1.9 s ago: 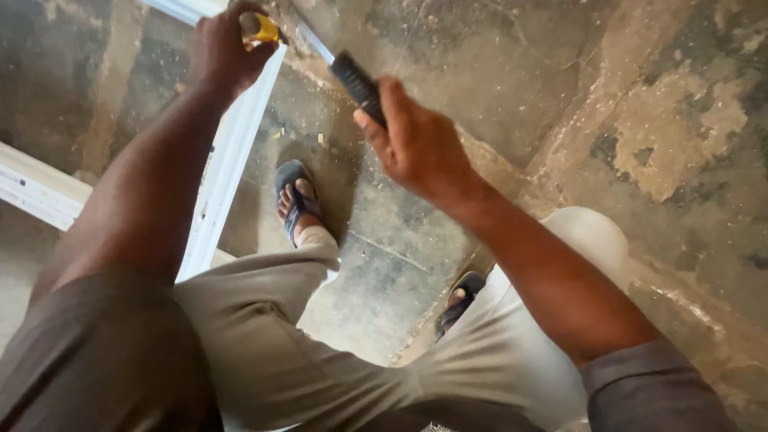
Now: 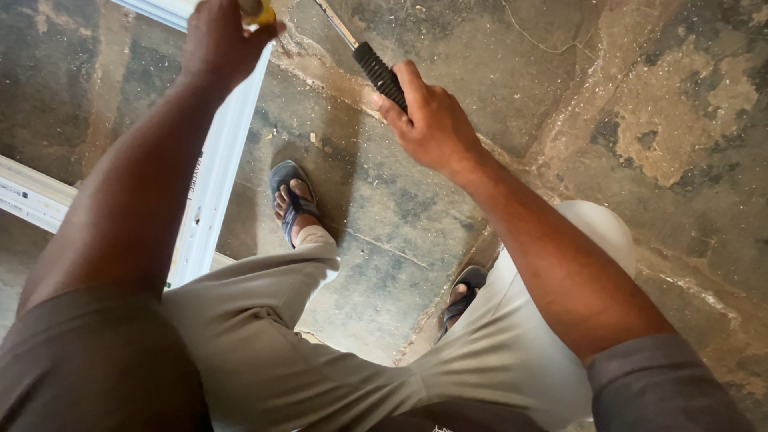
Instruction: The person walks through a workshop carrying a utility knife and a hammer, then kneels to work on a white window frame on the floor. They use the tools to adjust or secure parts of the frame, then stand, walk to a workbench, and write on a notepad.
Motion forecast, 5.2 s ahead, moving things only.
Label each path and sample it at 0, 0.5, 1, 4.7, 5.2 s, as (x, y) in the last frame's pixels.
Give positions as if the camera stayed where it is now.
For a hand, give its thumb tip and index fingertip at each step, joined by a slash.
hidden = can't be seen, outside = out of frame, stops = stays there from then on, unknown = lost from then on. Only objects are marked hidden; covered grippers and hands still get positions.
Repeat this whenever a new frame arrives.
small hammer with black grip: (361, 52) (360, 53) (366, 45) (369, 43) (343, 44)
right hand: (379, 98)/(397, 84) (377, 97)/(397, 84) (380, 89)/(402, 78) (381, 87)/(401, 79) (367, 96)/(384, 76)

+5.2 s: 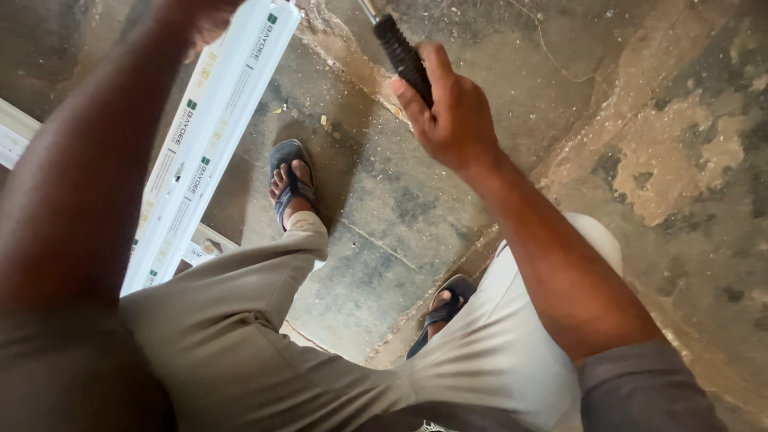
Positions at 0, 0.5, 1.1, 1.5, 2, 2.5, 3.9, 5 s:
small hammer with black grip: (383, 25) (361, 46) (361, 46) (376, 58) outside (424, 8) (374, 80) (417, 36)
yellow-handled utility knife: hidden hidden outside outside (279, 1) outside hidden outside
right hand: (397, 83)/(417, 67) (386, 98)/(402, 58) (375, 100)/(399, 71) (373, 103)/(401, 65) (413, 58)/(431, 41) (424, 66)/(448, 61) (385, 123)/(407, 90) (421, 89)/(447, 83)

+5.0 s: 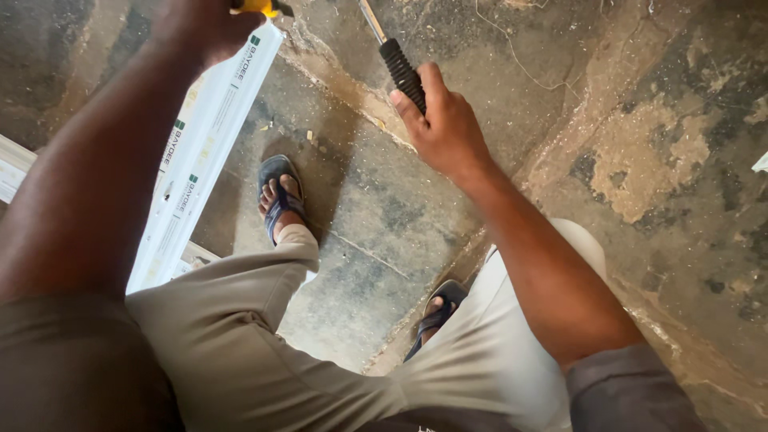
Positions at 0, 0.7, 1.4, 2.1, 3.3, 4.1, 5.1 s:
small hammer with black grip: (389, 47) (374, 83) (317, 95) (314, 98) (302, 95) (292, 100) (358, 78)
yellow-handled utility knife: (256, 5) (265, 135) (279, 317) (261, 310) (270, 309) (284, 310) (304, 309)
right hand: (395, 95)/(419, 89) (374, 110)/(378, 119) (314, 102)/(315, 113) (299, 113)/(304, 115) (296, 124)/(305, 121) (277, 124)/(287, 125) (321, 102)/(337, 93)

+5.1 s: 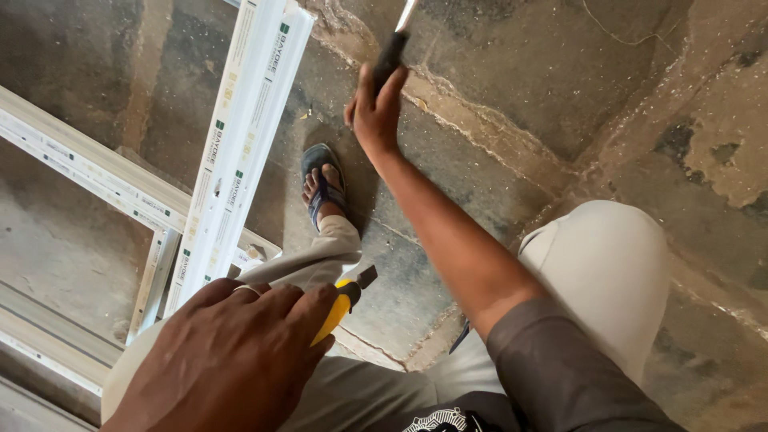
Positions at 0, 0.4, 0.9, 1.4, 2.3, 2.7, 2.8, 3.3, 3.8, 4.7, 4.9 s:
small hammer with black grip: (397, 40) (428, 63) (381, 71) (335, 83) (350, 76) (380, 53) (389, 64) (355, 79) (331, 91) (348, 73) (334, 99)
left hand: (320, 339)/(320, 311) (316, 338)/(317, 308) (315, 344)/(315, 312) (308, 343)/(312, 315) (308, 346)/(315, 310) (310, 348)/(315, 310) (309, 350)/(316, 310) (311, 349)/(314, 313) (308, 352)/(318, 314) (301, 350)/(312, 314) (301, 347)/(315, 313)
right hand: (355, 73)/(374, 60) (401, 74)/(398, 82) (359, 89)/(359, 94) (330, 115)/(341, 112) (335, 112)/(349, 104) (352, 83)/(357, 84) (351, 88)/(353, 94) (357, 86)/(344, 102) (336, 100)/(331, 115) (346, 81)/(346, 102) (331, 121)/(335, 126)

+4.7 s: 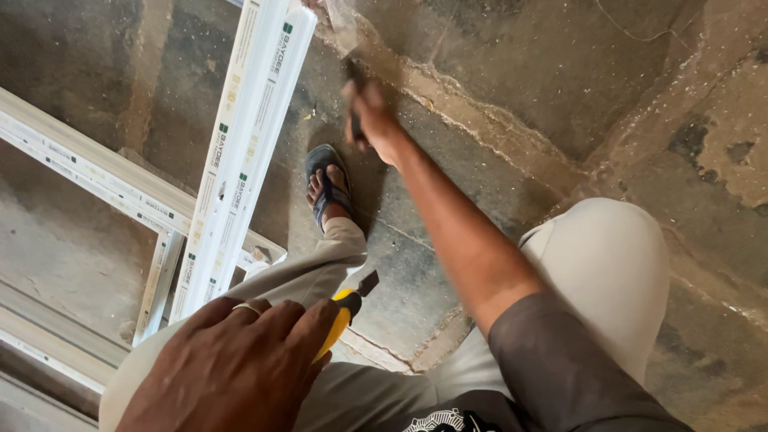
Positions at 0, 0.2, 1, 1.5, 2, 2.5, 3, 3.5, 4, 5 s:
small hammer with black grip: (353, 67) (339, 94) (338, 99) (340, 85) (342, 80) (349, 75) (351, 64) (337, 60) (354, 60) (382, 55)
right hand: (351, 75)/(351, 97) (335, 116)/(340, 121) (332, 118)/(349, 113) (334, 110)/(350, 106) (337, 106)/(354, 109) (348, 103)/(365, 95) (356, 101)/(368, 67) (337, 93)/(346, 62) (339, 84)/(343, 85) (347, 71)/(350, 78)

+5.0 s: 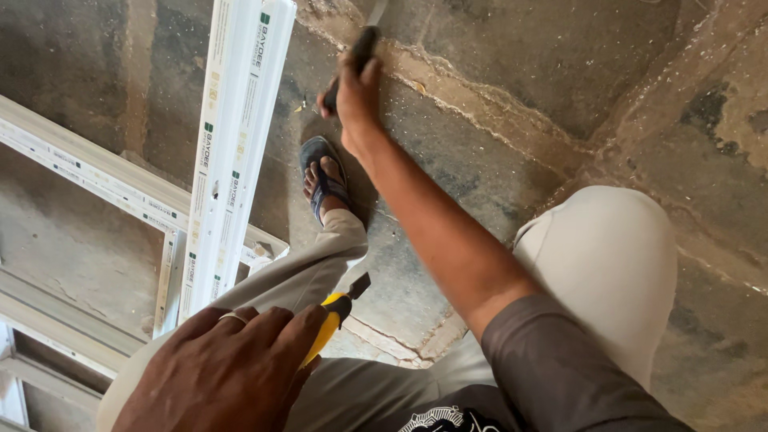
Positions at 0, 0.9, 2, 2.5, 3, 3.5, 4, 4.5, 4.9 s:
small hammer with black grip: (370, 35) (320, 53) (376, 28) (319, 51) (360, 5) outside hidden hidden hidden
yellow-handled utility knife: (329, 322) (323, 330) (327, 320) (330, 322) (293, 304) (228, 272) outside outside outside
left hand: (304, 360)/(313, 315) (298, 368)/(307, 318) (302, 361)/(312, 312) (302, 357)/(313, 318) (347, 332)/(342, 316) (211, 276)/(224, 215) outside outside outside
right hand: (334, 55)/(339, 62) (323, 79)/(332, 74) (337, 68)/(353, 49) (319, 84)/(337, 55) (298, 54)/(320, 34) outside unknown

